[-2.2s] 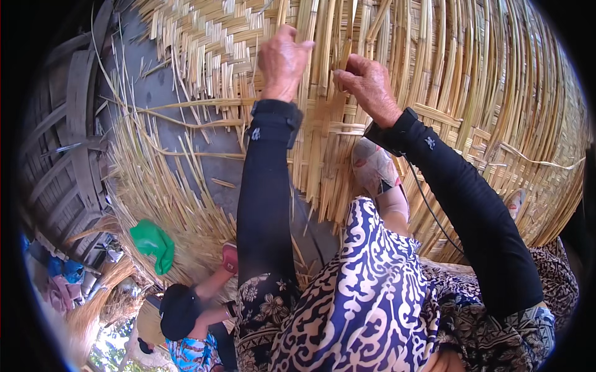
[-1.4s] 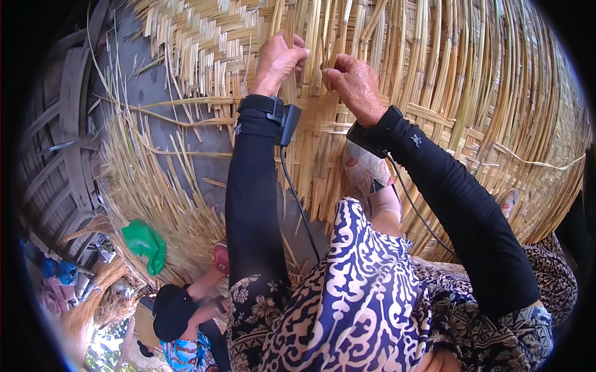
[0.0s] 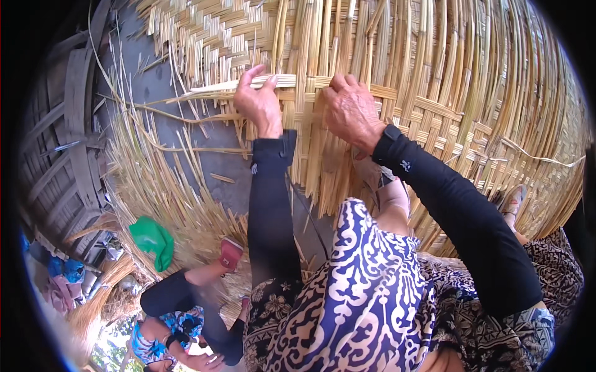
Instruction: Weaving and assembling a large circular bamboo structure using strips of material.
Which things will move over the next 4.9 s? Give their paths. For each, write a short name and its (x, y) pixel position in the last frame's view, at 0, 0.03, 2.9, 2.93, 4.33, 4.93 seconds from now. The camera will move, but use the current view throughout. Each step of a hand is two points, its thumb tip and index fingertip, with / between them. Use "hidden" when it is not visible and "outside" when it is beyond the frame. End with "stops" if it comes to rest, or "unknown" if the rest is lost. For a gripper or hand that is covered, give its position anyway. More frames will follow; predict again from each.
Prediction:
long thin bamboo weaving strip: (265, 83) (271, 82) (516, 133) (525, 140) (531, 158) (535, 155)
left hand: (279, 74)/(262, 62) (278, 75)/(259, 62) (560, 185)/(563, 156) (543, 172)/(547, 149) (506, 138)/(503, 133) (512, 147)/(511, 145)
right hand: (338, 106)/(336, 94) (336, 109)/(336, 96) (542, 153)/(534, 145) (544, 152)/(536, 143) (538, 162)/(538, 157) (553, 162)/(549, 154)

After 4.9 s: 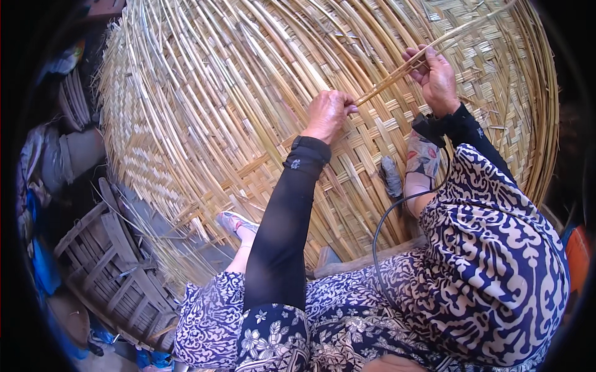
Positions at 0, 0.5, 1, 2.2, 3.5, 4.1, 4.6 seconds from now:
long thin bamboo weaving strip: (396, 75) (335, 85) (323, 76) (372, 82) (414, 82) (360, 66) (400, 36)
left hand: (355, 107)/(355, 105) (315, 95)/(320, 98) (336, 102)/(334, 102) (320, 103)/(326, 98) (396, 109)/(390, 105) (348, 77)/(352, 83) (359, 62)/(364, 64)
right hand: (429, 50)/(418, 49) (346, 76)/(351, 76) (347, 84)/(349, 79) (378, 83)/(374, 77) (435, 24)/(421, 29) (357, 64)/(363, 66) (403, 33)/(402, 31)

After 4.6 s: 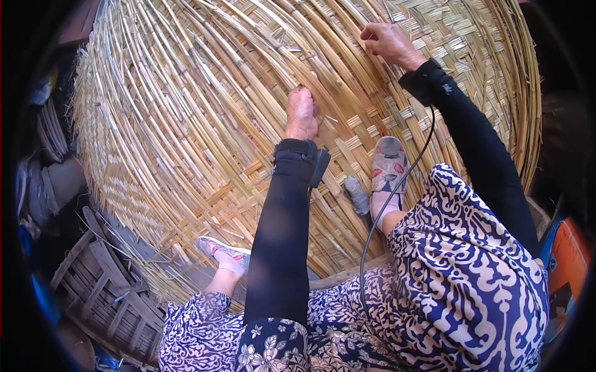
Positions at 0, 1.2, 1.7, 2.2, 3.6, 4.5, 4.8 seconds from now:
long thin bamboo weaving strip: (359, 42) (404, 50) (378, 67) (378, 77) (380, 72) (426, 74) (445, 57)
left hand: (313, 78)/(319, 78) (314, 101)/(317, 77) (313, 104)/(314, 76) (313, 140)/(316, 126) (311, 132)/(310, 115) (399, 86)/(397, 73) (410, 72)/(404, 73)
right hand: (361, 39)/(361, 36) (436, 48)/(434, 39) (388, 62)/(393, 60) (384, 72)/(386, 69) (384, 62)/(386, 64) (479, 30)/(469, 26) (501, 30)/(493, 23)

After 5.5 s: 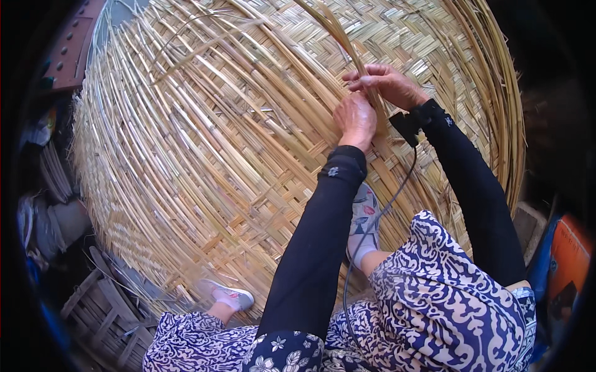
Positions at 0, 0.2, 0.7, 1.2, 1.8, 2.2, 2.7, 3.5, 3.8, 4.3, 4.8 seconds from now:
long thin bamboo weaving strip: (343, 82) (427, 94) (453, 87) (412, 88) (353, 133) (335, 156) (335, 162) (434, 82) (446, 76) (496, 99) (496, 99)
left hand: (370, 103)/(368, 99) (352, 121)/(347, 100) (351, 171)/(348, 145) (347, 177)/(342, 150) (345, 176)/(327, 150) (297, 208)/(261, 190) (299, 210)/(270, 193) (350, 185)/(357, 148) (346, 185)/(349, 152) (328, 211)/(331, 191) (416, 251)/(424, 242)
right hand: (375, 78)/(366, 74) (454, 76)/(457, 75) (531, 78)/(527, 71) (400, 87)/(401, 87) (363, 145)/(350, 131) (318, 180)/(300, 165) (321, 192)/(309, 171) (411, 81)/(415, 82) (428, 78)/(437, 81) (475, 92)/(483, 88) unknown

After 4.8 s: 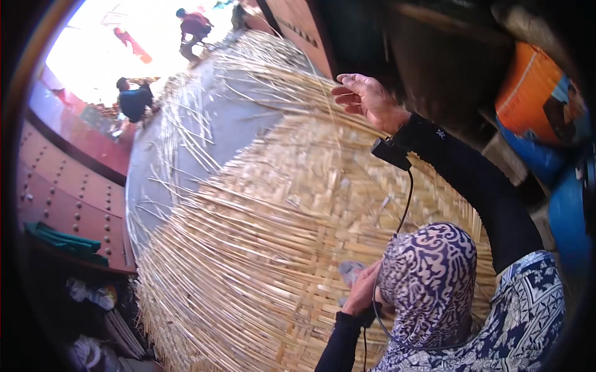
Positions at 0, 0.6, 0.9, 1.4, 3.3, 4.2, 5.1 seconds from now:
bundle of long bamboo strips: (349, 107) (349, 107) (349, 107) (349, 107) (448, 143) (390, 107) (405, 104)
left hand: (376, 266)/(385, 258) (444, 366)/(440, 342) (328, 360)/(326, 344) (301, 290)/(300, 287) (374, 223)/(374, 219) (414, 147)/(402, 153) (425, 137)/(406, 131)
right hand: (349, 79)/(343, 81) (462, 27)/(451, 30) (455, 186)/(465, 161) (443, 184)/(449, 149) (431, 208)/(446, 176) (463, 171)/(456, 147) (472, 172)/(467, 153)

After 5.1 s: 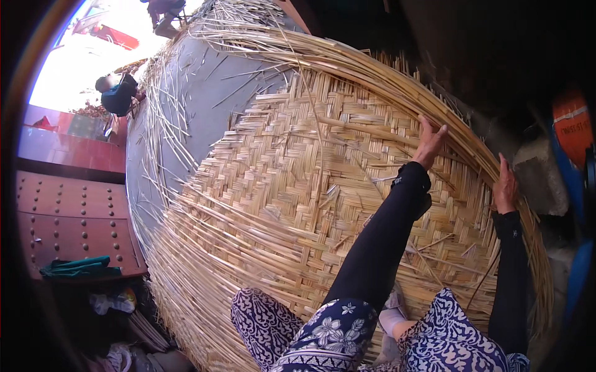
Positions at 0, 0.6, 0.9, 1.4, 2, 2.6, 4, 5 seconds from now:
bundle of long bamboo strips: (410, 95) (436, 118) (425, 109) (414, 116) (409, 121) stops
long flat bamboo strip: hidden hidden hidden hidden (458, 108) (456, 115) (447, 124) (450, 127)
left hand: (439, 128)/(411, 114) (415, 205)/(402, 184) (374, 233)/(373, 220) (340, 256)/(340, 246) (338, 272)/(338, 262) stops
right hand: (498, 179)/(495, 153) (483, 176)/(492, 140) (456, 131)/(459, 124) (469, 111)/(471, 112) (459, 119)/(461, 110) (458, 123)/(460, 123) (449, 115)/(451, 122) (450, 129)/(450, 128)

